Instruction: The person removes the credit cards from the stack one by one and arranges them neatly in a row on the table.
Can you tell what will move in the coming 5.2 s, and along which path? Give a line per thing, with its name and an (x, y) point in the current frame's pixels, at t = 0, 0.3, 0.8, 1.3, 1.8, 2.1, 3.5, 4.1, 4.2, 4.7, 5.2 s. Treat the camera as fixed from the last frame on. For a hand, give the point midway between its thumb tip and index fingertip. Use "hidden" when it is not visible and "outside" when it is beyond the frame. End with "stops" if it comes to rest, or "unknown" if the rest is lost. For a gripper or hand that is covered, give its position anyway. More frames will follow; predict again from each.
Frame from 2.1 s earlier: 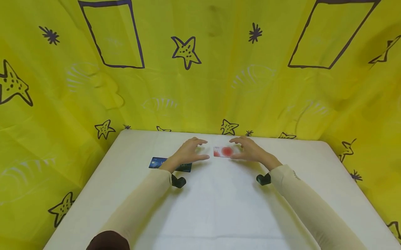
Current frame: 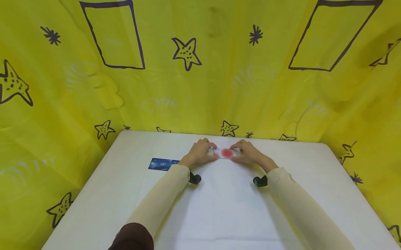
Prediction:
white card with red spots: (224, 153) (224, 154) (224, 153) (224, 153) (224, 152) (225, 150) (224, 146) (222, 151) (221, 152) (219, 155) (213, 158)
left hand: (220, 153) (221, 154) (221, 154) (221, 154) (221, 153) (222, 150) (220, 146) (217, 152) (217, 152) (214, 156) (208, 159)
right hand: (233, 155) (234, 155) (234, 155) (234, 155) (235, 153) (235, 151) (235, 148) (233, 153) (233, 154) (230, 157) (224, 160)

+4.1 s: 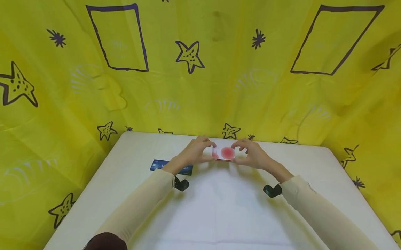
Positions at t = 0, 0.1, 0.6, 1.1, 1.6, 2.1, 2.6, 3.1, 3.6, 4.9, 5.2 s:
white card with red spots: (224, 153) (223, 154) (220, 157) (215, 160) (210, 164) (206, 167) (205, 169) stops
left hand: (219, 154) (219, 154) (216, 158) (210, 161) (206, 165) (203, 168) (201, 170) stops
right hand: (235, 155) (235, 156) (232, 159) (226, 162) (220, 166) (217, 170) (214, 172) stops

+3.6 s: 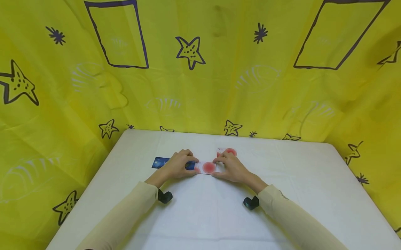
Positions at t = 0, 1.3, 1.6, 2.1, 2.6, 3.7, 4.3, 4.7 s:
left hand: (201, 168) (201, 168) (201, 168) (201, 168) (201, 168) (205, 156) (209, 154) (213, 153)
right hand: (215, 171) (215, 171) (215, 171) (215, 171) (215, 171) (224, 161) (230, 157) (235, 155)

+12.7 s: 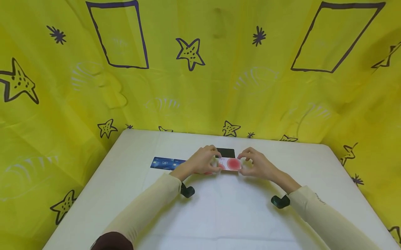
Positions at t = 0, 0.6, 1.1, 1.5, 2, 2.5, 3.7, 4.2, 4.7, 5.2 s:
white card with red spots: (229, 164) (227, 167) (225, 169) stops
right hand: (241, 166) (238, 171) (236, 172) (235, 173) (235, 173) (236, 173) (236, 174) (236, 172) (238, 167) (241, 161)

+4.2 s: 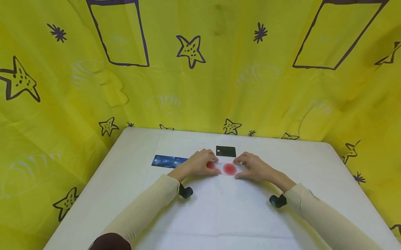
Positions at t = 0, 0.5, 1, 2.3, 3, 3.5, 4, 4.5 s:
left hand: (222, 167) (223, 162) (223, 157) (221, 152) stops
right hand: (237, 171) (239, 165) (242, 159) (238, 152) stops

